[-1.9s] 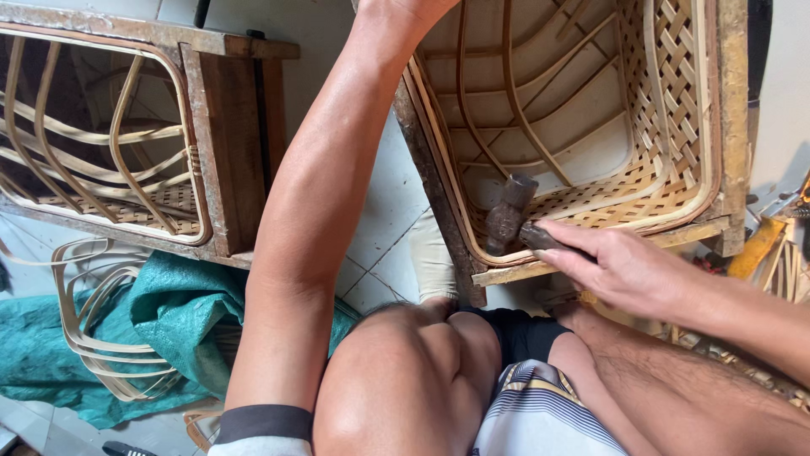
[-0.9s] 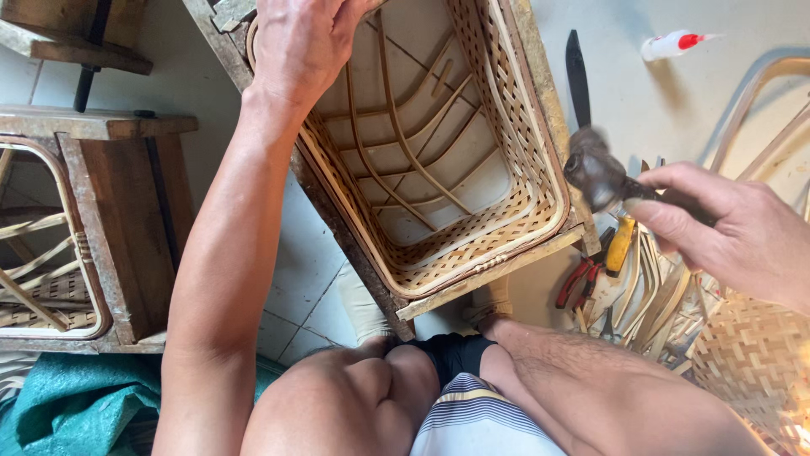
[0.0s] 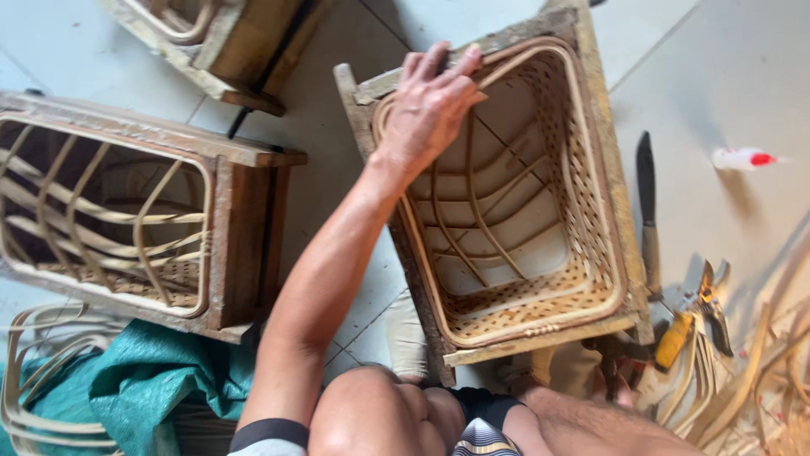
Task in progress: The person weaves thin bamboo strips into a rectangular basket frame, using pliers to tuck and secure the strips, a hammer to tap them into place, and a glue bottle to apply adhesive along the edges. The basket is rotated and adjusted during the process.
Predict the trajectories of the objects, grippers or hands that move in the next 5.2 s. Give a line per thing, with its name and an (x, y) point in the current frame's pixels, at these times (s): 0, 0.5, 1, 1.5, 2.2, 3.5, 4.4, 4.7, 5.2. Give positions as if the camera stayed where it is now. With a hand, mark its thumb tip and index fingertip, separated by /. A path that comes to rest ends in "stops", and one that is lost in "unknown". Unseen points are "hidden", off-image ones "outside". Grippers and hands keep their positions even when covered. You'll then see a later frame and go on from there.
woven basket in wooden frame: (496, 196) (496, 191) (490, 187) (501, 190) (511, 218) (483, 208) (483, 202) (476, 205) (474, 201)
thin bamboo strip: hidden hidden hidden hidden hidden hidden (739, 360) (657, 305) (558, 231)
left hand: (480, 97)/(467, 92) (475, 95)/(468, 89) (457, 103)/(451, 96) (463, 110)/(456, 101) (472, 120)/(463, 105) (453, 108)/(455, 82) (441, 107)/(453, 91) (445, 105)/(456, 89) unknown
right hand: (666, 369)/(663, 364) (667, 325)/(658, 306) (407, 197)/(405, 191) (400, 220)/(393, 210) (425, 219)/(419, 209) (583, 181)/(563, 168) (750, 359)/(759, 362) (672, 201)/(656, 211) (549, 122)/(541, 149)

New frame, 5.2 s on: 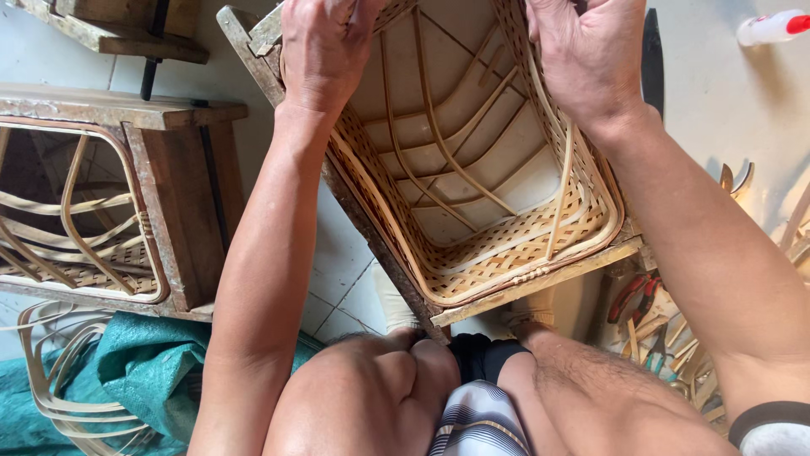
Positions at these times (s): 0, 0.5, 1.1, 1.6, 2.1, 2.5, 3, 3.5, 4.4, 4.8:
woven basket in wooden frame: (456, 122) (451, 118) (463, 115) (460, 127) (462, 111) (468, 112) (458, 117) (459, 117) (432, 144) (440, 153)
red-handled pliers: (637, 291) (637, 291) (637, 291) (637, 291) (637, 291) (637, 291) (660, 282) (754, 386) (576, 322) (592, 351)
thin bamboo strip: (568, 139) (552, 119) (554, 116) (562, 135) (577, 79) (596, 91) (561, 84) (545, 95) (481, 114) (495, 132)
right hand: outside/(531, 26) outside (459, 28)/outside (452, 44)/outside (699, 284)/(715, 259) (649, 292)/(659, 278) (623, 306)/(672, 283) (710, 393)/(678, 375) (537, 298)/(523, 257) (549, 318)/(536, 295)

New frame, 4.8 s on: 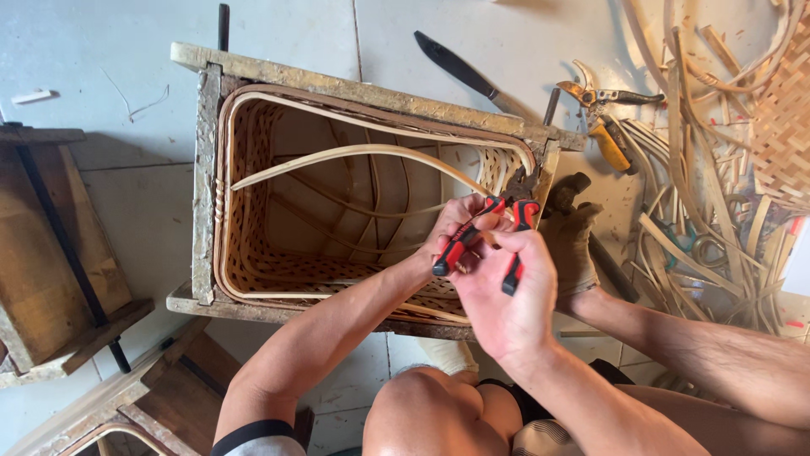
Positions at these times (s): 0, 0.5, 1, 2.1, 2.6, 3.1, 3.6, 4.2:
woven basket in wooden frame: (373, 196) (377, 177) (354, 165) (347, 187) (351, 186) (352, 179) (356, 168) (323, 191)
red-handled pliers: (504, 218) (665, 183) (553, 134) (492, 129) (551, 70) (530, 180) (647, 33) (308, 196)
thin bamboo strip: (367, 149) (392, 126) (381, 104) (377, 105) (364, 93) stops
left hand: (489, 225)/(498, 216) (525, 236)/(508, 219) (515, 214)/(496, 213) (497, 202)/(485, 201) (465, 262)/(460, 253) (432, 301)/(410, 276) (255, 222)/(210, 221) (244, 266)/(225, 282)
right hand: (509, 233)/(488, 225) (706, 246)/(671, 185) (604, 110)/(537, 95) (497, 76)/(456, 80) (553, 97)/(512, 91) (581, 147)/(531, 147) (625, 61)/(613, 57) (330, 220)/(333, 212)

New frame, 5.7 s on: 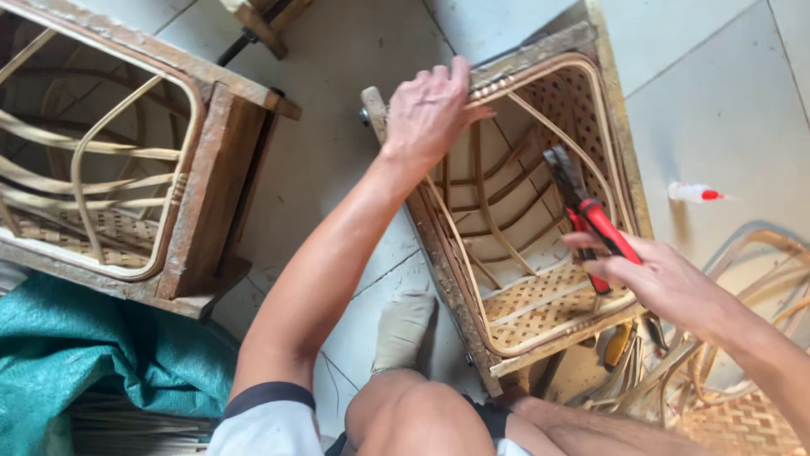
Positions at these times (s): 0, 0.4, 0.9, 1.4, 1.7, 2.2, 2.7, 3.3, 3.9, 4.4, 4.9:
woven basket in wooden frame: (525, 203) (506, 208) (494, 211) (484, 211) (481, 208) (493, 202) (494, 205) (501, 202) (477, 204) (471, 208) (469, 202)
red-handled pliers: (585, 215) (692, 224) (521, 143) (515, 130) (518, 125) (502, 161) (478, 163) (497, 192) (710, 309) (612, 296) (588, 287)
left hand: (491, 115)/(453, 75) (484, 114)/(432, 99) (426, 154)/(384, 93) (404, 123)/(395, 76) (401, 122)/(393, 82) (426, 139)/(386, 123) (425, 138)/(387, 122) (429, 142)/(383, 134) (376, 184)/(333, 195) (461, 342)/(490, 280) (461, 325)/(479, 289)
right hand: (587, 260)/(574, 243) (684, 275)/(660, 246) (536, 192)/(509, 182) (530, 180)/(513, 171) (534, 172)/(536, 175) (538, 226)/(538, 211) (510, 212)/(523, 212) (521, 246)/(505, 223) (672, 313)/(661, 302) (604, 317)/(610, 324) (574, 315)/(591, 316)

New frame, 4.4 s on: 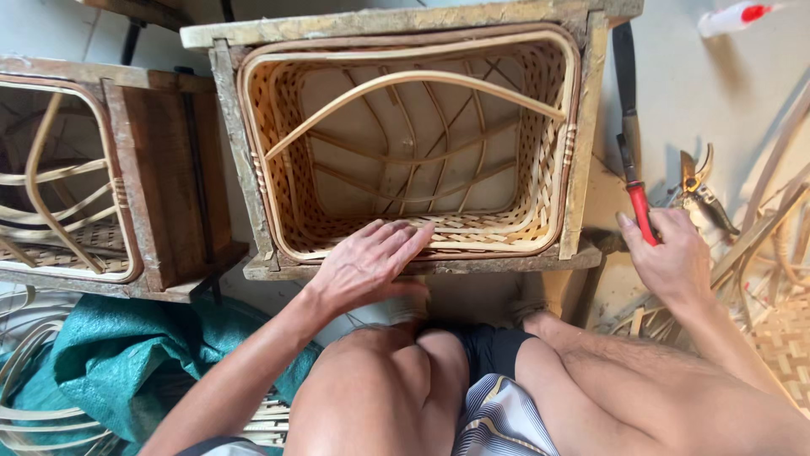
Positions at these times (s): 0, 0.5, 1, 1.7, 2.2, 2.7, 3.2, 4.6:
woven basket in wooden frame: (411, 146) (410, 139) (417, 145) (417, 145) (396, 137) (397, 130) (407, 121) (424, 129)
red-handled pliers: (635, 190) (613, 187) (618, 190) (614, 203) stops
thin bamboo strip: hidden hidden hidden (740, 241) (757, 183) (468, 83) (414, 81) (418, 136)
left hand: (421, 293)/(427, 221) (420, 275)/(421, 233) (448, 134)/(467, 110) (425, 94)/(427, 73) (280, 192)/(250, 180) (258, 148)/(211, 124) (254, 145)/(206, 119) (285, 159)/(229, 122)
right hand: (627, 219)/(642, 224) (602, 225)/(625, 221) (622, 217)/(641, 208) (753, 243)/(760, 244) (690, 251)/(703, 225) (289, 52)/(292, 48) (292, 82)/(269, 61) (527, 104)/(521, 76)

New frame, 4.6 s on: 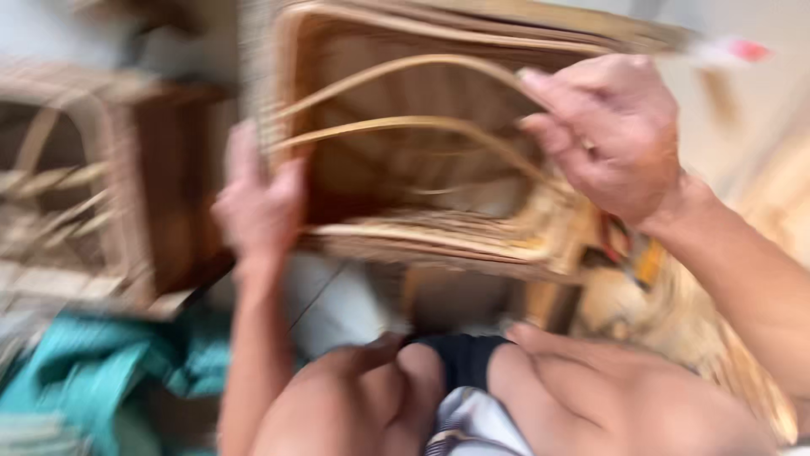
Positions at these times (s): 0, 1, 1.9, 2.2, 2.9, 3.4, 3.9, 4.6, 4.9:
woven basket in wooden frame: (437, 139) (420, 164) (422, 158) (424, 159) (452, 175) (430, 171) (421, 168) (434, 163) (444, 169)
thin bamboo strip: hidden (714, 215) (567, 180) (580, 174) (578, 175) (568, 180) (558, 177) (573, 175) (573, 175)
left hand: (297, 157)/(243, 114) (445, 300)/(454, 246) (437, 291)/(440, 254) (440, 295)/(447, 252) (535, 89)/outside (534, 78)/(477, 38) (525, 78)/(473, 36) (532, 102)/(496, 15) (528, 212)/(515, 89)
right hand: (551, 128)/(550, 102) (683, 290)/(696, 282) (584, 100)/(595, 67) (591, 101)/(599, 71) (557, 106)/(565, 72) (548, 115)/(557, 83) (554, 133)/(558, 99) (600, 285)/(614, 277) (582, 307)/(597, 301)

